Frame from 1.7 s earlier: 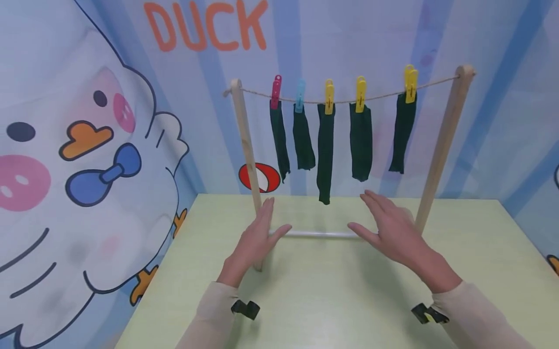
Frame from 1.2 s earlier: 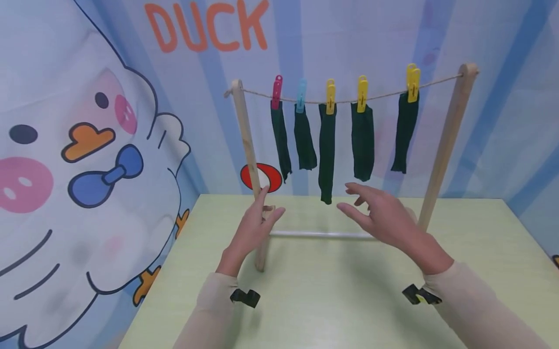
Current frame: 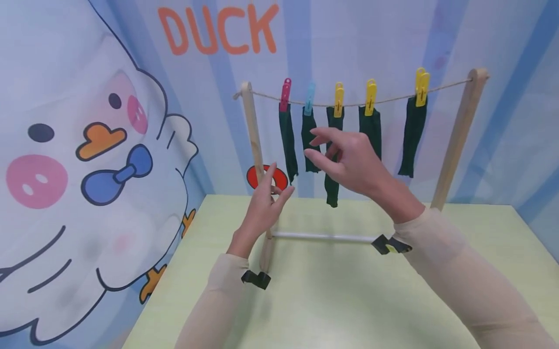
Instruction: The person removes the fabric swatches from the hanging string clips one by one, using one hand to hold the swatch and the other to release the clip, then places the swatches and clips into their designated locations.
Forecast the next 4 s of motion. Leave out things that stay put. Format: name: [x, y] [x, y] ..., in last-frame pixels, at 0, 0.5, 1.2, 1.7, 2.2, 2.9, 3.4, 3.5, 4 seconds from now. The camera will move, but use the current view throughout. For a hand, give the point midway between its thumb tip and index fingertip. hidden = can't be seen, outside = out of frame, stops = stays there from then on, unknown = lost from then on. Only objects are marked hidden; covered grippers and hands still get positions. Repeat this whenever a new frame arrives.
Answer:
narrow dark green fabric swatch: [288, 142] [288, 142] [288, 142] [287, 144] [288, 145] [288, 146] [289, 146] [289, 147] [289, 173]
left hand: [285, 174] [286, 165] [286, 160] [291, 164] [293, 168] [292, 170] stops
right hand: [307, 147] [298, 113] [285, 81] [280, 89] [280, 88] [279, 91] [278, 90] [278, 87] [279, 74]

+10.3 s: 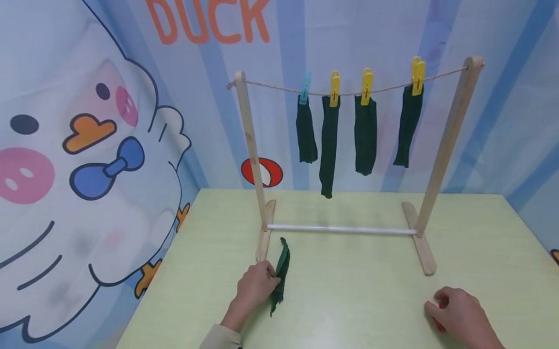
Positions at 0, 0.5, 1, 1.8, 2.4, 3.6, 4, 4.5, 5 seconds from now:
left hand: [277, 270] [276, 271] [276, 271] [270, 246] [278, 219] [287, 181] [289, 169] [292, 157] [297, 151]
right hand: [419, 293] [419, 292] [417, 292] [414, 266] [385, 230] [330, 168] [325, 136] [320, 106] [310, 85]

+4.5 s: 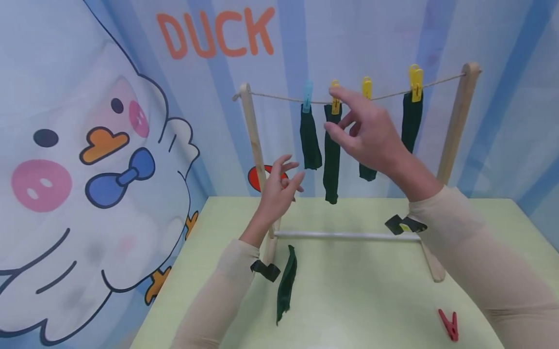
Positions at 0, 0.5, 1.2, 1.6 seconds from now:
left hand: [295, 163] [301, 157] [304, 154] [306, 164]
right hand: [321, 114] [311, 94] [303, 93] [300, 92]

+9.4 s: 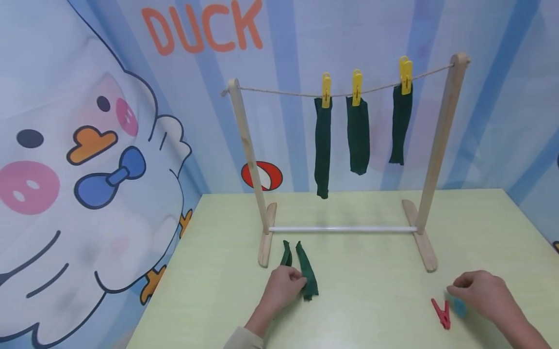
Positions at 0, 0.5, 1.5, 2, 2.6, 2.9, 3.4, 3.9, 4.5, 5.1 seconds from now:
left hand: [303, 272] [299, 277] [296, 280] [298, 280] [293, 271] [292, 266] [293, 245] [295, 223] [300, 205] [307, 186]
right hand: [435, 281] [435, 287] [434, 288] [437, 286] [439, 276] [435, 260] [422, 232] [415, 209] [400, 192] [391, 189]

